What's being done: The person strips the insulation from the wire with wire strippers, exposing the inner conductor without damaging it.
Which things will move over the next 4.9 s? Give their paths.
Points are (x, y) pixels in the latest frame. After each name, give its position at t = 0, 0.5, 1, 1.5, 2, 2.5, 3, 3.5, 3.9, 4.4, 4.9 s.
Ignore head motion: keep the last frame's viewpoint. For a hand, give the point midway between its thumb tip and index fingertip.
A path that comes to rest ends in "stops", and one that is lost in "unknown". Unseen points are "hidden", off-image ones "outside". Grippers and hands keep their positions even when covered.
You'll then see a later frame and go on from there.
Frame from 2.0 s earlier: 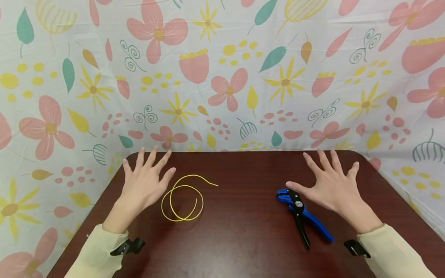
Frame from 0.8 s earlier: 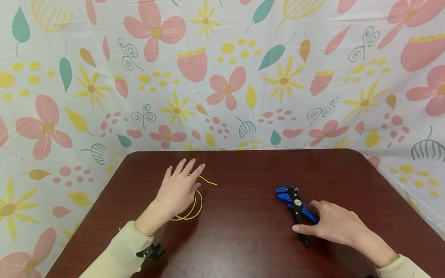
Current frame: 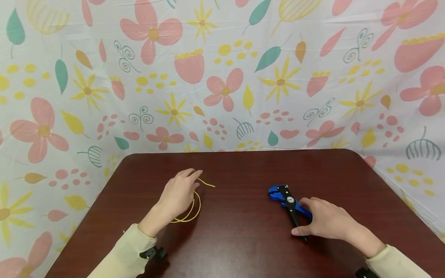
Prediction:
blue and black wire stripper: (293, 206) (291, 203) (291, 202) (291, 202) (290, 202) (288, 201) (287, 201) (281, 204) (277, 196) (274, 192) (272, 189)
right hand: (304, 217) (306, 212) (309, 215) (308, 215) (306, 216) (305, 216) (304, 215) (299, 214) (290, 209) (282, 206) (277, 199)

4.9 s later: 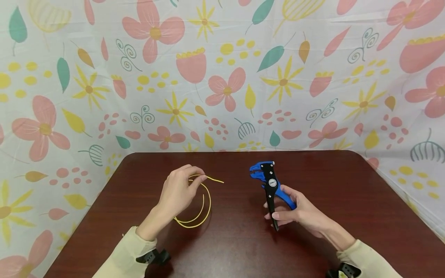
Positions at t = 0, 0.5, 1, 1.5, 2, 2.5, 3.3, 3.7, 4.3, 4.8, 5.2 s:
coiled yellow wire: (195, 201) (198, 201) (201, 200) (202, 200) (205, 202) (208, 204) stops
blue and black wire stripper: (273, 190) (269, 191) (261, 193) (261, 193) (256, 196) stops
left hand: (213, 177) (215, 177) (215, 175) (216, 175) (219, 176) (222, 177) (225, 178) stops
right hand: (278, 201) (270, 198) (261, 206) (259, 204) (254, 209) (250, 216) (250, 221) (250, 221) (249, 216) (251, 213) (252, 213)

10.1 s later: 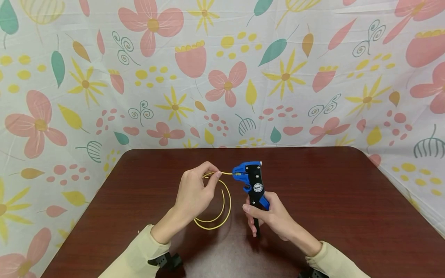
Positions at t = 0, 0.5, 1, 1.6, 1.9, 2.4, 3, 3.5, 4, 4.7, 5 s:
blue and black wire stripper: (257, 193) (258, 192) (259, 191) (258, 190) (257, 191) (258, 191) (263, 189) (268, 186) (266, 187) (263, 189) (262, 190)
left hand: (228, 174) (229, 174) (229, 175) (228, 173) (227, 173) (227, 174) (224, 174) (223, 174) (232, 180) (245, 185) (245, 185)
right hand: (253, 207) (254, 207) (256, 204) (254, 204) (254, 206) (255, 205) (259, 204) (266, 199) (264, 199) (260, 200) (260, 200)

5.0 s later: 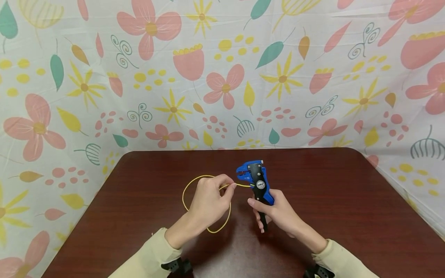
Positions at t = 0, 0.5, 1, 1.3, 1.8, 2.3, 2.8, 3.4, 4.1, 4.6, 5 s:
coiled yellow wire: (209, 202) (204, 198) (204, 199) (204, 198) (204, 198) (203, 197) (202, 198) stops
left hand: (244, 186) (240, 185) (241, 187) (242, 186) (238, 185) (226, 179) (212, 177) (207, 174) stops
right hand: (258, 201) (257, 201) (256, 202) (255, 203) (258, 202) (262, 200) (264, 196) (264, 193) (261, 197) (257, 202) (255, 204)

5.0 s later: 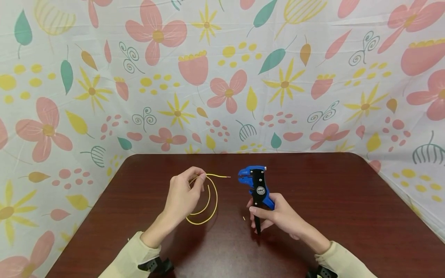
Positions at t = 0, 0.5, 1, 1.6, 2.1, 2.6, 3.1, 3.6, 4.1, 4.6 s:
coiled yellow wire: (202, 198) (207, 198) (211, 199) (214, 200) stops
left hand: (213, 177) (218, 177) (221, 177) (224, 178) stops

